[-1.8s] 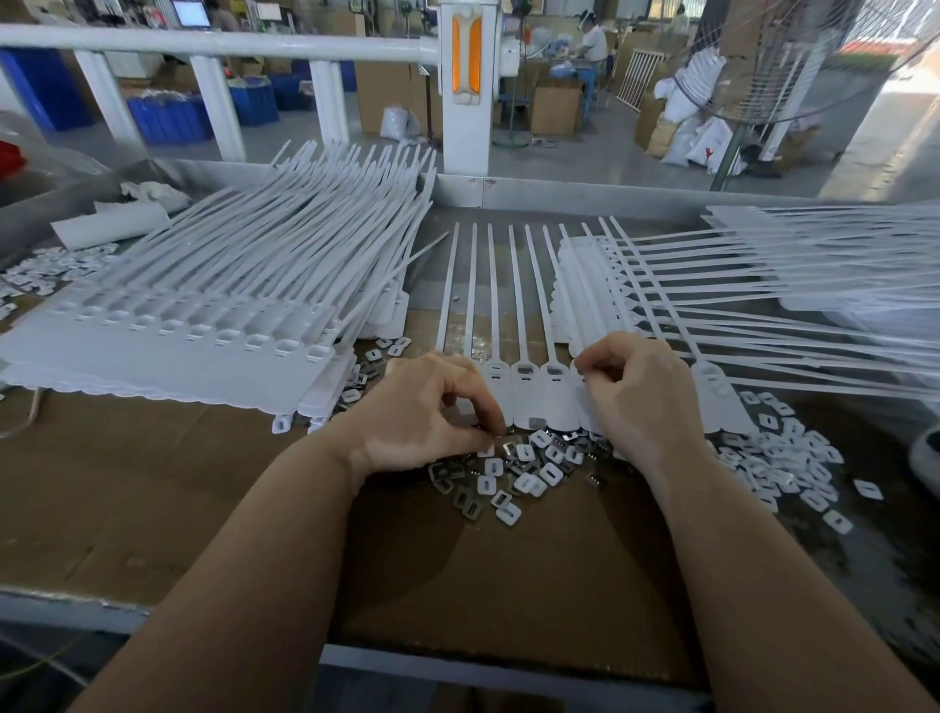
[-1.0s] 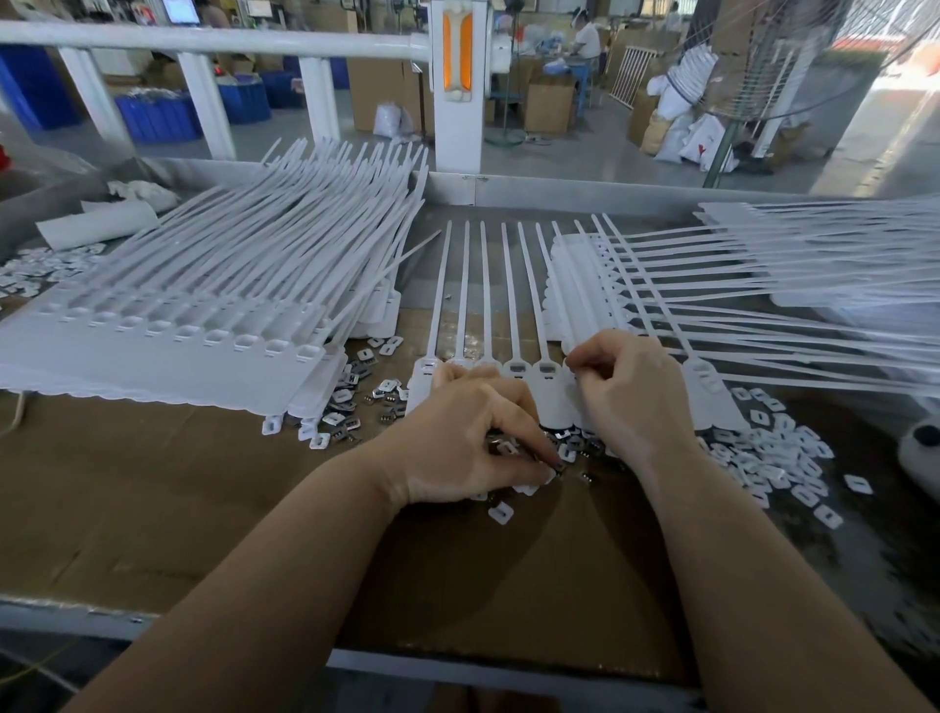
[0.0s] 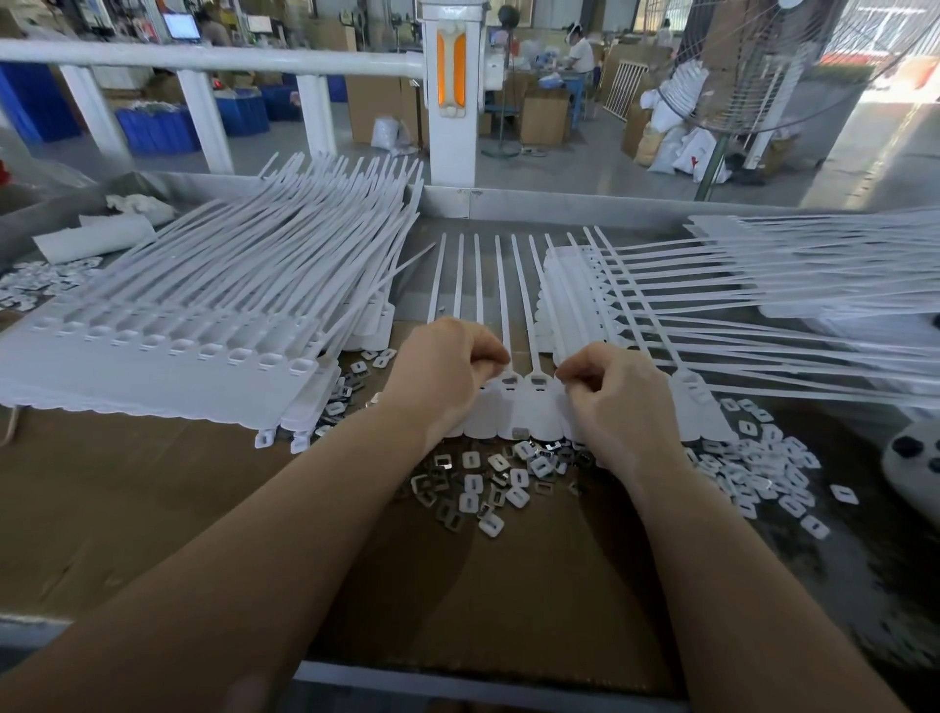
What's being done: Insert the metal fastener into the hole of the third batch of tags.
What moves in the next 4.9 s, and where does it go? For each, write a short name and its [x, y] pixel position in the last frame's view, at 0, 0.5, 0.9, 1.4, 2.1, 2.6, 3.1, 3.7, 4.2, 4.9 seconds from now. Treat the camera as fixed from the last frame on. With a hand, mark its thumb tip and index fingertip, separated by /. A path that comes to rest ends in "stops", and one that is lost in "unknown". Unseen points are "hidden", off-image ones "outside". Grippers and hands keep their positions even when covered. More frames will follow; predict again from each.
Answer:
left hand: [500, 357]/[513, 351] [506, 367]/[516, 366] [493, 377]/[523, 364] [509, 370]/[519, 365] [504, 346]/[505, 350] [516, 358]/[517, 362] [521, 372]/[520, 372] [502, 367]/[521, 367] [483, 375]/[518, 364] [628, 451]/[628, 440]
right hand: [575, 373]/[553, 369] [573, 376]/[552, 371] [575, 378]/[552, 370] [572, 378]/[551, 372] [570, 381]/[550, 374] [572, 379]/[551, 373] [571, 379]/[550, 374] [606, 350]/[588, 340] [631, 345]/[618, 329] [633, 343]/[621, 325]

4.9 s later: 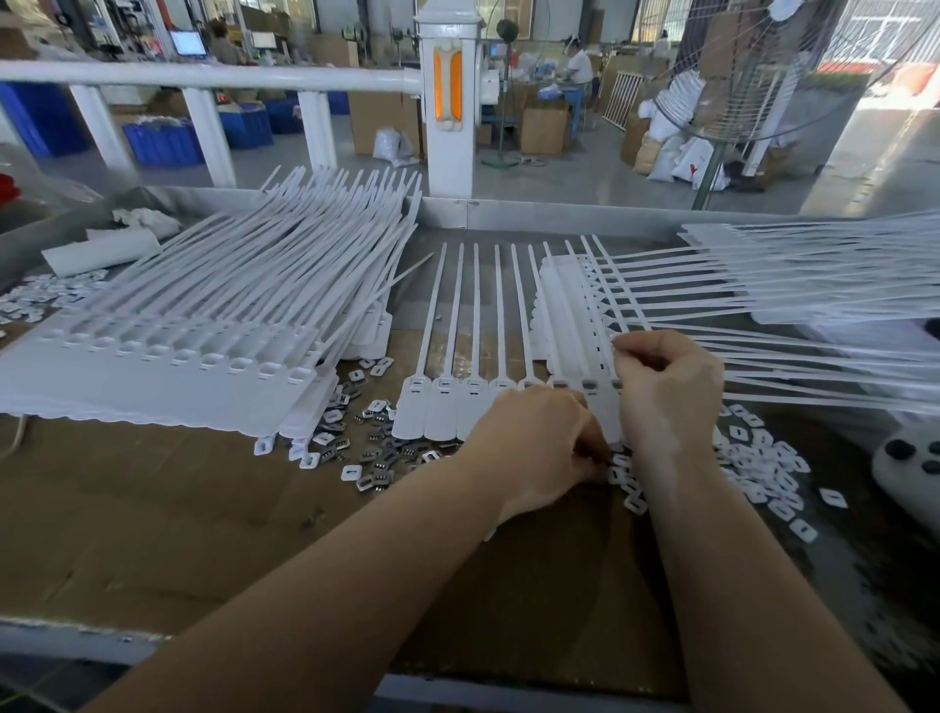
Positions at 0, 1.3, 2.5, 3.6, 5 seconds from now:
left hand: [618, 457]/[619, 446] [528, 359]/[538, 366] [506, 375]/[525, 375] [592, 416]/[599, 421] [538, 359]/[552, 359]
right hand: [624, 350]/[611, 333] [601, 366]/[579, 353] [647, 363]/[630, 339] [653, 385]/[636, 352] [644, 370]/[629, 348]

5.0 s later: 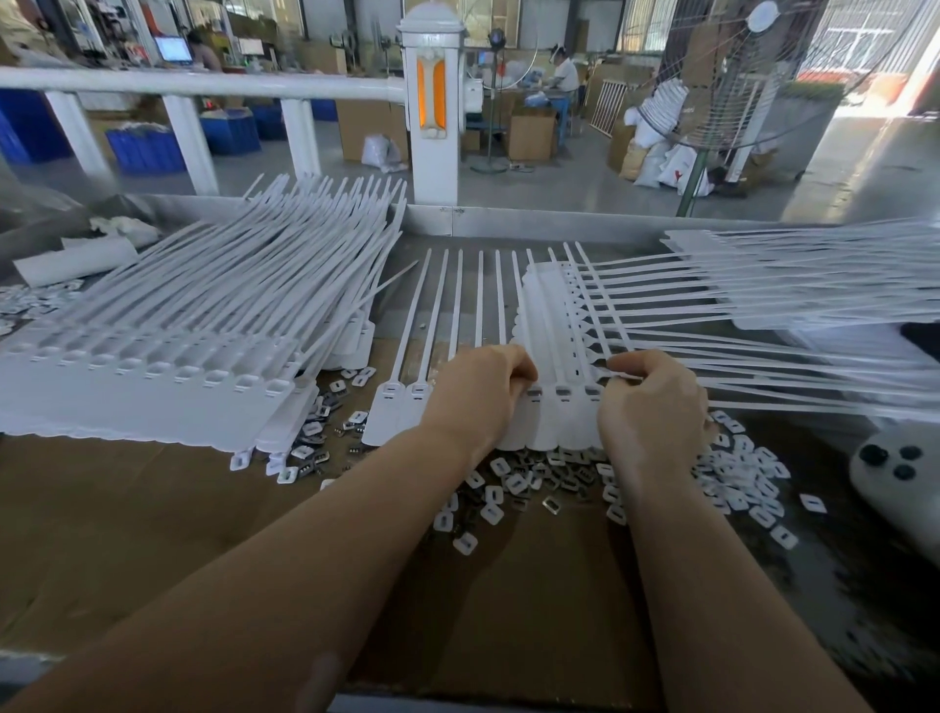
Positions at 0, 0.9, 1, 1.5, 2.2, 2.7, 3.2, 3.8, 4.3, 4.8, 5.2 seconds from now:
strip of white plastic seal tags: [524, 394] [520, 395] [520, 395] [516, 402] stops
left hand: [521, 367]/[535, 366] [507, 398]/[540, 369] [506, 401]/[540, 369] [531, 388]/[538, 386] [529, 381]/[526, 384] [532, 391]/[532, 388] [531, 391]/[533, 393] [519, 378]/[519, 381] [533, 391]/[534, 398] [526, 397]/[537, 400] [523, 397]/[537, 386]
right hand: [625, 377]/[610, 354] [621, 381]/[606, 357] [618, 386]/[600, 359] [594, 388]/[570, 379] [583, 389]/[568, 381] [583, 388]/[570, 383] [585, 388]/[573, 387] [588, 393]/[570, 388] [586, 389]/[572, 388] [583, 385]/[569, 384] [619, 394]/[574, 385]

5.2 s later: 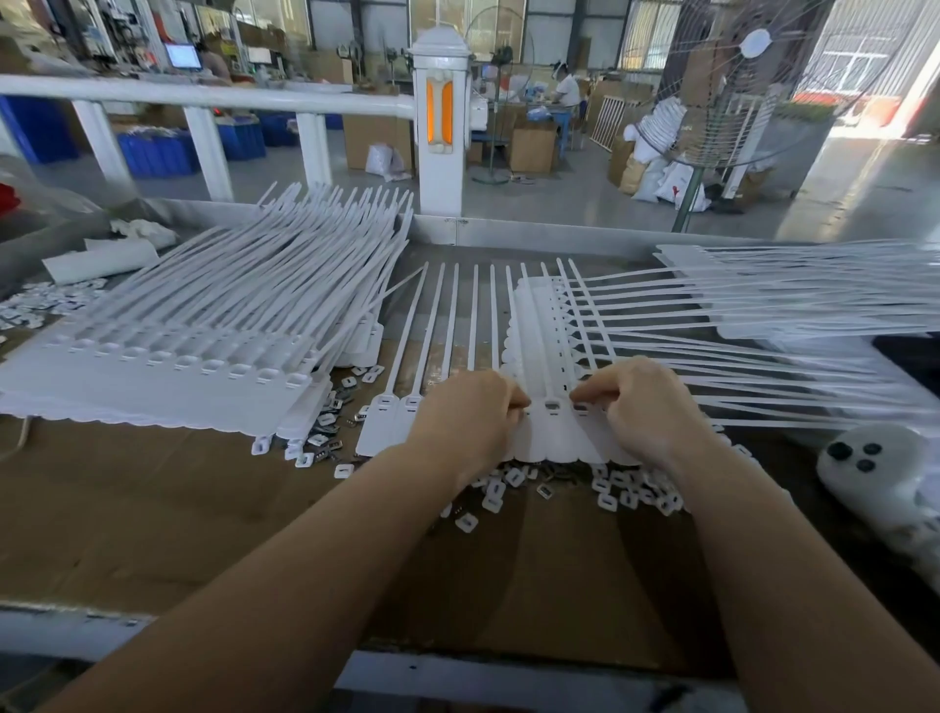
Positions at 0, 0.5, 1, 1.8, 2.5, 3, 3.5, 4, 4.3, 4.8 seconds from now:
left hand: [520, 395]/[534, 386] [625, 489]/[625, 477] [533, 381]/[545, 377] [547, 382]/[553, 382] [558, 399]/[558, 398] [600, 455]/[603, 455] [624, 479]/[619, 461] [578, 414]/[584, 410] [571, 386]/[580, 385] [583, 391]/[582, 390]
right hand: [608, 394]/[567, 386] [607, 398]/[568, 390] [599, 401]/[569, 391] [596, 401]/[570, 396] [592, 401]/[569, 396] [608, 394]/[585, 384] [632, 392]/[614, 377] [630, 390]/[611, 383] stops

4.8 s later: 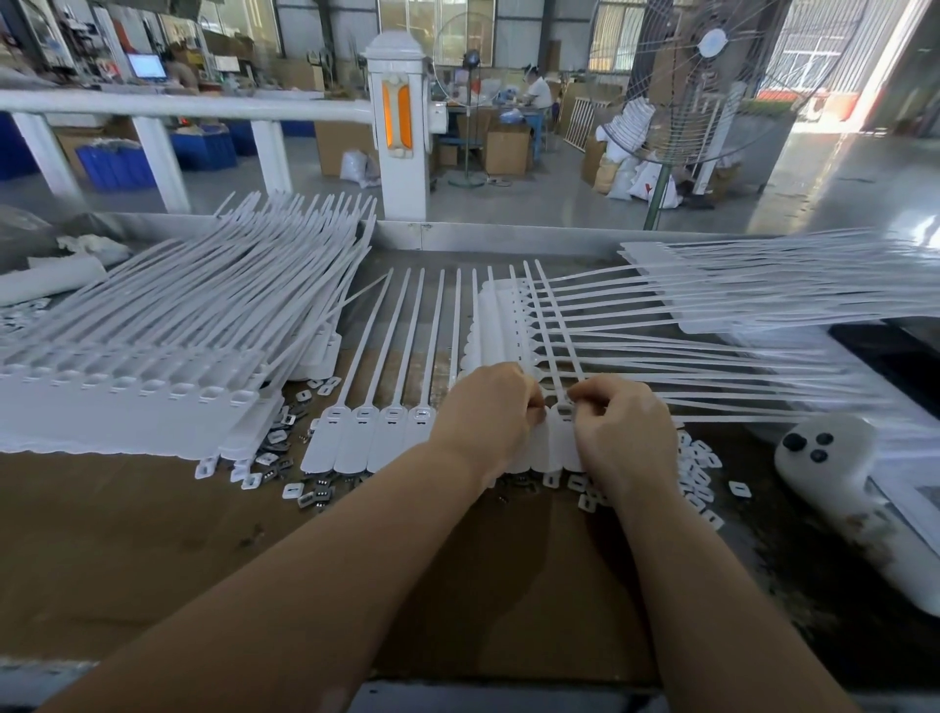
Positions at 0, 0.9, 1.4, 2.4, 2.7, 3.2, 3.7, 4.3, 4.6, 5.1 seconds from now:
left hand: [543, 393]/[544, 392] [582, 472]/[589, 465] [606, 481]/[610, 468] [562, 395]/[568, 390] [565, 392]/[568, 395] [568, 392]/[565, 398] [559, 400]/[567, 399] [590, 473]/[599, 469] [620, 501]/[630, 488] [577, 421]/[589, 410]
right hand: [585, 393]/[568, 383] [602, 385]/[581, 376] [602, 387]/[582, 376] [605, 386]/[585, 375] [604, 387]/[583, 374] [601, 389]/[579, 376] [601, 389]/[583, 376] [609, 385]/[589, 374] stops

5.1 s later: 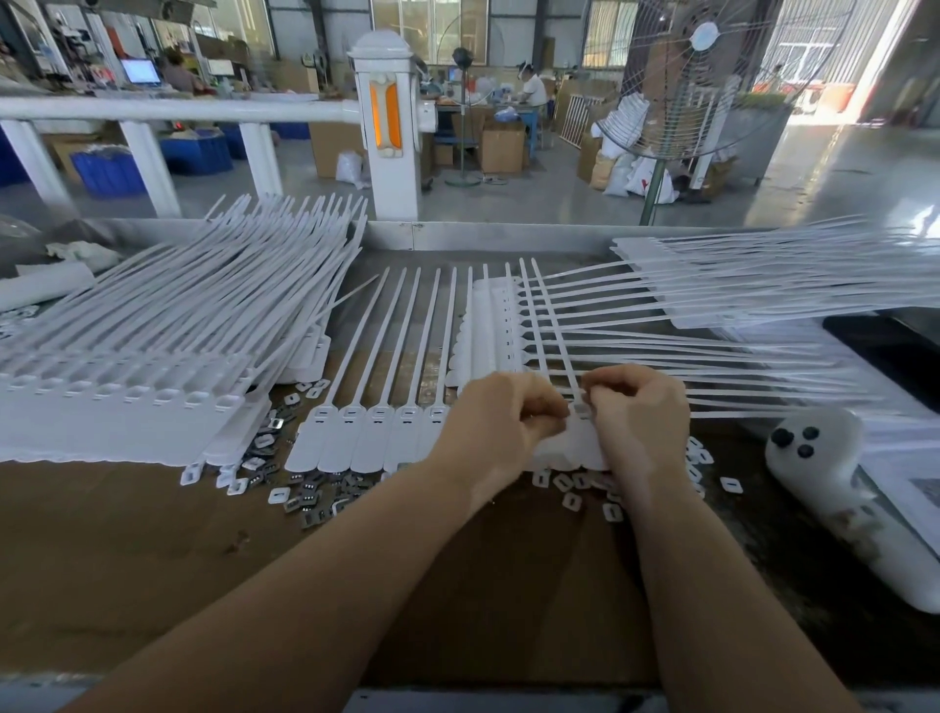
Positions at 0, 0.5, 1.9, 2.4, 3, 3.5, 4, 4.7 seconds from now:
left hand: [566, 420]/[578, 408] [556, 373]/[560, 372] [540, 486]/[556, 485] [540, 486]/[556, 483] [513, 461]/[541, 462] [483, 464]/[490, 462] [510, 492]/[518, 489] [523, 442]/[517, 446]

